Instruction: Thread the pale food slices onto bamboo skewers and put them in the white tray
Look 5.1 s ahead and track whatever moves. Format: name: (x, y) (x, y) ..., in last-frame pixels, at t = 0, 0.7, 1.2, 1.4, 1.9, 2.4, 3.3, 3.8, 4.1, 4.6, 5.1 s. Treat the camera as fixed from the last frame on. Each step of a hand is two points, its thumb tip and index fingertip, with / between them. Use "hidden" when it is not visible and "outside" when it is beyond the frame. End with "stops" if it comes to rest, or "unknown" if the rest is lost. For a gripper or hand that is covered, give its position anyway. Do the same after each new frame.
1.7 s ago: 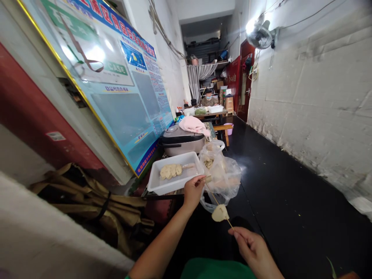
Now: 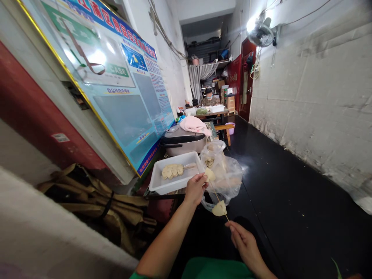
bamboo skewer with pale slices: (220, 207) (223, 203) (222, 203) (222, 203) (222, 204) (222, 203) (220, 202) (222, 200) (222, 199) (221, 199) (217, 201)
pale food slice: (210, 175) (211, 173) (212, 173) (212, 173) (211, 175) (212, 178) (214, 183) (219, 189) (219, 188) (218, 189) (214, 193)
left hand: (209, 175)/(207, 174) (210, 174)/(209, 173) (210, 174)/(209, 174) (210, 174)/(210, 174) (208, 174)/(208, 174) (210, 176)/(210, 176) (212, 178)/(213, 178) (218, 184)/(220, 185) (216, 187)/(218, 187) (217, 192)/(215, 191) (209, 188)/(215, 191)
right hand: (230, 226)/(224, 225) (232, 223)/(227, 220) (232, 222)/(226, 221) (232, 222)/(226, 222) (232, 224)/(225, 223) (233, 223)/(226, 224) (228, 221)/(221, 221) (231, 217)/(223, 216) (232, 215)/(225, 213) (231, 216)/(225, 213) (228, 219)/(222, 218)

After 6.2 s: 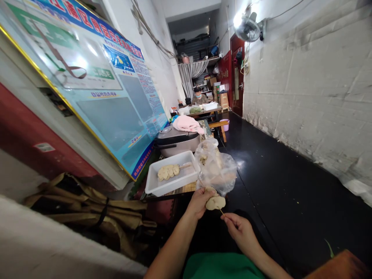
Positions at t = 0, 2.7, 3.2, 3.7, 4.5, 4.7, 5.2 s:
bamboo skewer with pale slices: (216, 202) hidden hidden (237, 192) (205, 209) stops
pale food slice: (211, 193) hidden hidden (235, 184) (201, 201) stops
pale food slice: hidden hidden hidden (207, 158) (185, 181) (185, 181) (189, 181)

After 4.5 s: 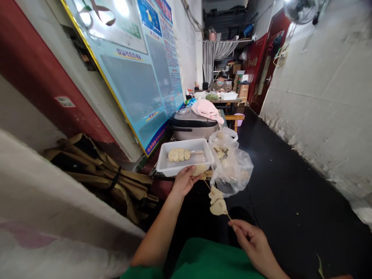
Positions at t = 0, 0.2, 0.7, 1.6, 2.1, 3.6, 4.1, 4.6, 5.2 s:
bamboo skewer with pale slices: (219, 204) (219, 203) (220, 203) (221, 201) (222, 199) (226, 197) (228, 192) (227, 194) (225, 195)
pale food slice: (216, 195) (216, 194) (218, 195) (219, 193) (220, 190) (224, 188) (226, 185) (225, 186) (222, 187)
pale food slice: (200, 170) (201, 170) (206, 171) (207, 172) (210, 169) (218, 170) (223, 174) (221, 176) (220, 176)
left hand: (196, 167)/(194, 167) (198, 167)/(196, 167) (203, 168)/(201, 168) (206, 167)/(203, 168) (208, 166)/(206, 168) (215, 167)/(214, 169) (221, 171)/(218, 169) (220, 176)/(224, 175) (220, 177)/(220, 174)
right hand: (233, 226)/(227, 227) (233, 226)/(228, 225) (235, 225)/(228, 224) (235, 225)/(228, 221) (236, 222)/(229, 218) (239, 222)/(231, 217) (240, 217)/(233, 210) (241, 217)/(233, 211) (237, 217)/(229, 212)

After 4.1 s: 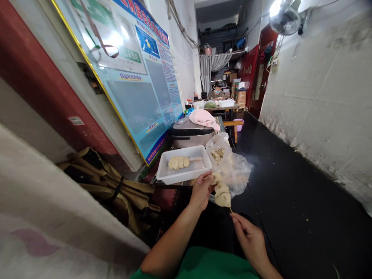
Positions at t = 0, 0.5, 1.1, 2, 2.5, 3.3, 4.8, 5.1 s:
bamboo skewer with pale slices: (223, 196) (223, 198) (220, 199) (251, 192) (256, 191) (247, 193) (242, 195) (242, 196)
pale food slice: (221, 189) (221, 191) (218, 191) (250, 187) (252, 185) (244, 187) (240, 191) (241, 190)
pale food slice: (217, 178) (216, 181) (214, 181) (246, 176) (249, 174) (239, 175) (234, 177) (234, 178)
left hand: (214, 176)/(212, 174) (215, 181)/(219, 180) (214, 181)/(215, 179) (226, 157)/(227, 153) (256, 192)/(257, 192) (247, 192)/(247, 195) (246, 191)/(245, 191) (244, 191)/(244, 191)
right hand: (235, 220)/(229, 214) (236, 220)/(229, 215) (232, 221)/(225, 216) (261, 219)/(256, 211) (261, 216)/(254, 209) (252, 216)/(244, 213) stops

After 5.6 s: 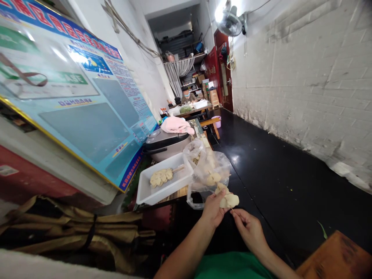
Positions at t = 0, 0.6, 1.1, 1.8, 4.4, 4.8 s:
bamboo skewer with pale slices: (224, 195) (232, 191) (230, 196) (232, 194) (238, 188) (219, 202)
pale food slice: (223, 190) (231, 185) (227, 189) (230, 189) (237, 183) (217, 196)
pale food slice: (213, 179) (222, 174) (223, 176) (223, 178) (229, 174) (207, 185)
pale food slice: hidden hidden hidden hidden (200, 152) (187, 174)
left hand: (226, 189)/(227, 191) (217, 173)/(217, 178) (223, 172)/(224, 173) (230, 179)/(225, 175) (203, 156)/(202, 157) (186, 171)/(188, 170)
right hand: (233, 213)/(228, 213) (243, 209)/(237, 207) (241, 214)/(235, 212) (243, 212)/(236, 210) (248, 205)/(244, 203) (232, 222)/(227, 219)

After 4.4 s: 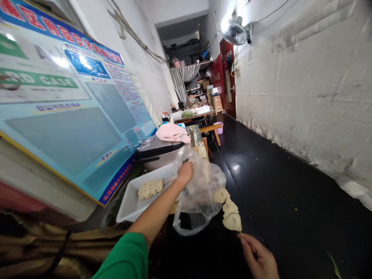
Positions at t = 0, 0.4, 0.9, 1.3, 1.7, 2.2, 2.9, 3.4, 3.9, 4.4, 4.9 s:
bamboo skewer with pale slices: (231, 215) (204, 235) (184, 249) (185, 248) (186, 247) (187, 247) stops
pale food slice: (230, 208) (203, 226) (182, 241) (183, 240) (185, 240) stops
pale food slice: (221, 196) (192, 211) (171, 231) (172, 230) (174, 230) (175, 229) (177, 228) (177, 228) (178, 226) stops
pale food slice: (192, 165) (172, 193) (161, 204) (160, 207) (163, 207) (164, 206) (169, 202) (171, 203) stops
left hand: (195, 170)/(194, 170) (171, 191)/(174, 189) (158, 205)/(159, 202) (157, 206)/(161, 203) (160, 206)/(163, 201) (160, 206)/(165, 201) (166, 204)/(169, 199) (169, 205)/(171, 200) (171, 205)/(172, 200) (169, 202)/(171, 198) (168, 203)/(171, 200)
right hand: (241, 241)/(236, 235) (217, 269)/(212, 260) outside/(194, 274) outside/(195, 273) outside/(197, 274) outside/(199, 273) outside/(201, 270) outside/(199, 270) (202, 278)/(198, 269) outside/(197, 269) outside/(199, 271)

